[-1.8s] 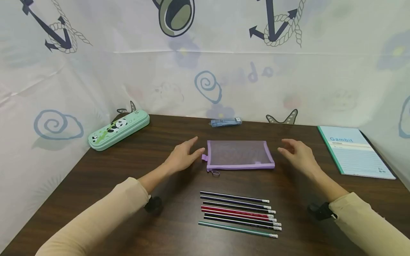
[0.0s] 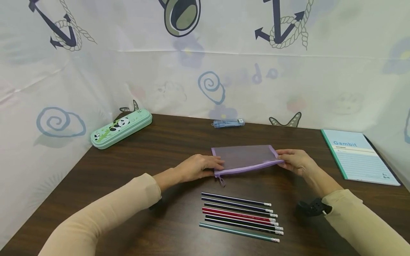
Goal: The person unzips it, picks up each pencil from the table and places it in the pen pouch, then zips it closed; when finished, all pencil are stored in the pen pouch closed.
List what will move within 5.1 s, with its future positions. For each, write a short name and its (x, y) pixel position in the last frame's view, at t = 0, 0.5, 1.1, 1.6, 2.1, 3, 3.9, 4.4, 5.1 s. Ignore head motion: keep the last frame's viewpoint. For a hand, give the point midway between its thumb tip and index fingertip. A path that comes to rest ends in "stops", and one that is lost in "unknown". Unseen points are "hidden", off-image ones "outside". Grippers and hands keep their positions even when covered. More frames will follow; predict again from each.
purple mesh zipper pouch: (247, 159) (248, 158) (249, 154) (252, 151) (257, 150) (258, 149) (254, 151) (251, 150) (250, 151)
left hand: (213, 171) (215, 166) (214, 160) (218, 159) (223, 160) (226, 163) (224, 166) (219, 165) (215, 164)
right hand: (268, 155) (269, 154) (276, 148) (256, 154) (231, 165) (230, 167) (236, 166) (245, 162) (266, 155)

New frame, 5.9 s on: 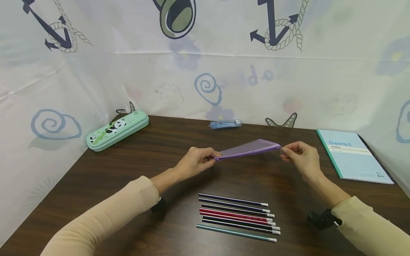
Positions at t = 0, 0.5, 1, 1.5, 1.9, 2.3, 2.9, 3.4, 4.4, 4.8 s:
left hand: (212, 159) (214, 160) (216, 159) (219, 163) (222, 169) (233, 166) (229, 157) (226, 147) (228, 154) (228, 155)
right hand: (278, 148) (280, 148) (265, 158) (247, 160) (249, 159) (246, 159) (245, 162) (247, 168) (237, 192) (235, 199)

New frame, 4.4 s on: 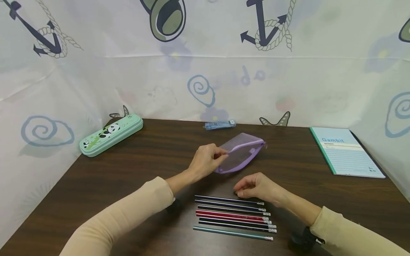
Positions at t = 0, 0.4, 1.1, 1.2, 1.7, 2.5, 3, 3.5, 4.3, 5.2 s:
dark navy pencil: (229, 200) (229, 200) (231, 200) (232, 200) (234, 200) (255, 172) (244, 161) (231, 158) hidden hidden
right hand: (232, 192) (230, 199) (233, 201) (234, 201) (237, 200) (247, 172) (238, 160) (231, 155) (230, 167) (233, 207)

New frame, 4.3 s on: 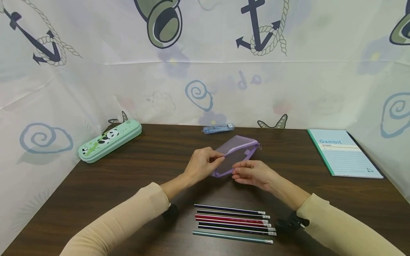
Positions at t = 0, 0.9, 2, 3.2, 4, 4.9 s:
dark navy pencil: (229, 209) (231, 210) (251, 171) (229, 160) (228, 162) (231, 158)
right hand: (229, 170) (232, 210) (245, 170) (226, 158) (222, 163) (225, 158)

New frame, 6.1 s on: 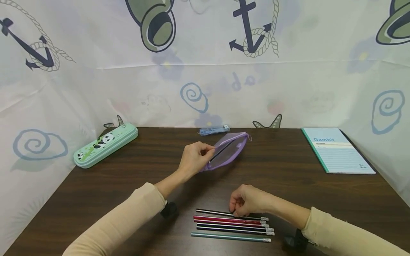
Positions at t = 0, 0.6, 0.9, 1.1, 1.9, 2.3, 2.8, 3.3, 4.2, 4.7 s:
black pencil: (231, 214) (233, 210) (246, 194) (250, 177) (231, 157) (226, 157) (226, 157) hidden hidden hidden
left hand: (208, 150) (208, 151) (207, 151) (208, 151) (213, 154) (215, 156) (217, 157) (214, 155) stops
right hand: (230, 214) (232, 210) (241, 194) (242, 175) (228, 152) (226, 153) (223, 155) (225, 158) (231, 218) (231, 219)

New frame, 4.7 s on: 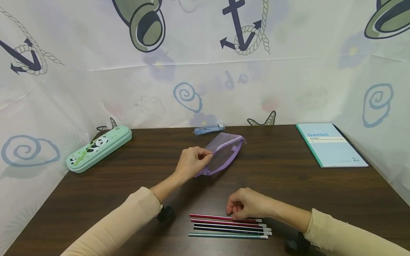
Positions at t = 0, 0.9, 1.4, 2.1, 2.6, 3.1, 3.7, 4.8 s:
red pencil: (226, 218) (239, 190) (235, 162) (225, 155) hidden hidden hidden hidden
red pencil: (229, 223) (229, 223) (229, 223) (229, 223) (229, 223) (229, 223) (229, 223) (241, 193)
right hand: (226, 218) (236, 193) (229, 161) (217, 156) (217, 160) (224, 196) (229, 221) (237, 195)

